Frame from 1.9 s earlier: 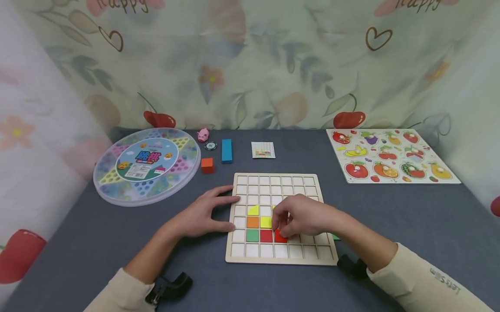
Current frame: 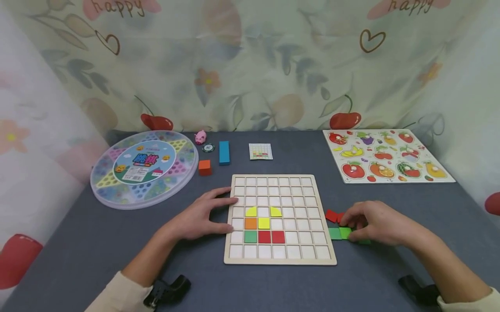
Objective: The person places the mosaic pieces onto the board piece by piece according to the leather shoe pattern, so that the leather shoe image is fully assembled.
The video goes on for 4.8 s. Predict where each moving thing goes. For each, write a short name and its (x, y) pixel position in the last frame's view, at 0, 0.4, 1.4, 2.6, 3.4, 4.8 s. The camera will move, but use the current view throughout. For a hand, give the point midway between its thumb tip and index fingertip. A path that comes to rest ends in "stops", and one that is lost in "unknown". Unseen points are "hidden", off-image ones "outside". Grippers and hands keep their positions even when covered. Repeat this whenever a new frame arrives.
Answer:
light green square mosaic tile: (346, 232) (348, 233) (305, 229) (292, 237) stops
green square mosaic tile: (334, 233) (334, 233) (334, 233) (334, 233) (334, 233) (320, 227)
right hand: (341, 231) (341, 230) (299, 224) (286, 230) (320, 224) (313, 225)

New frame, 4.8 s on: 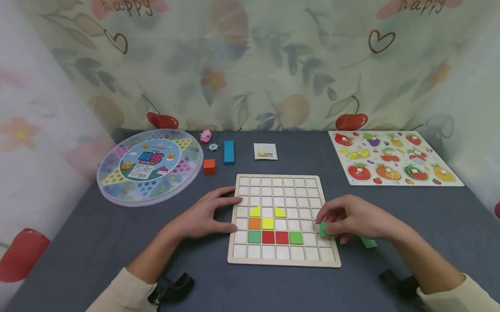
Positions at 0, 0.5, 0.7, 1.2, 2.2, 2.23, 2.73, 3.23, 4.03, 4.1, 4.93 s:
green square mosaic tile: (325, 229) (309, 237) stops
green square mosaic tile: (369, 243) (369, 243) (369, 243) (369, 243) (367, 239) (367, 239) (368, 238) (350, 228) (297, 218) (294, 219) (281, 224)
right hand: (317, 226) (305, 232) (303, 232) (304, 231) (354, 236) (355, 237) (358, 236) (343, 223) (292, 214) (288, 215) (278, 219)

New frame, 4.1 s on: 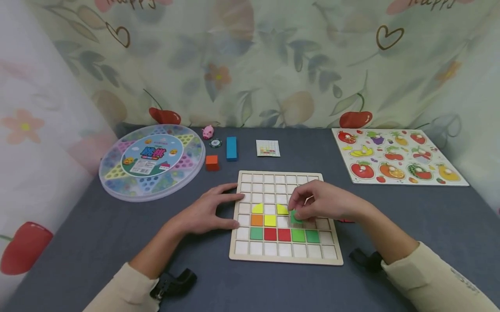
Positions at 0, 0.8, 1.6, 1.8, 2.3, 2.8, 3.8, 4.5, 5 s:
green square mosaic tile: (297, 218) (284, 222) stops
red square mosaic tile: (339, 217) (339, 217) (339, 217) (339, 217) (339, 217) (338, 214) (310, 211) (297, 220) (297, 222)
right hand: (291, 213) (281, 217) (299, 210) (309, 209) (327, 210) (332, 213) (305, 208) (293, 215) (293, 215)

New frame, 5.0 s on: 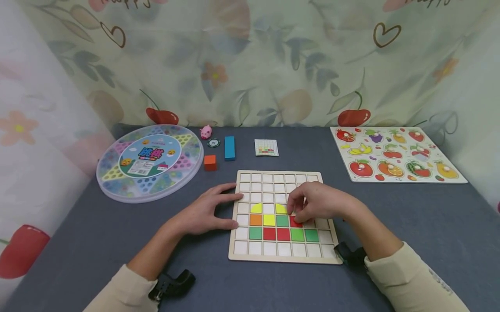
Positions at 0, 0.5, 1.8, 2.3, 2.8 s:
small red mosaic tile: (349, 218) (349, 218) (347, 216) (327, 211) (311, 219)
right hand: (292, 215) (306, 208) (341, 216) (320, 208) (306, 214)

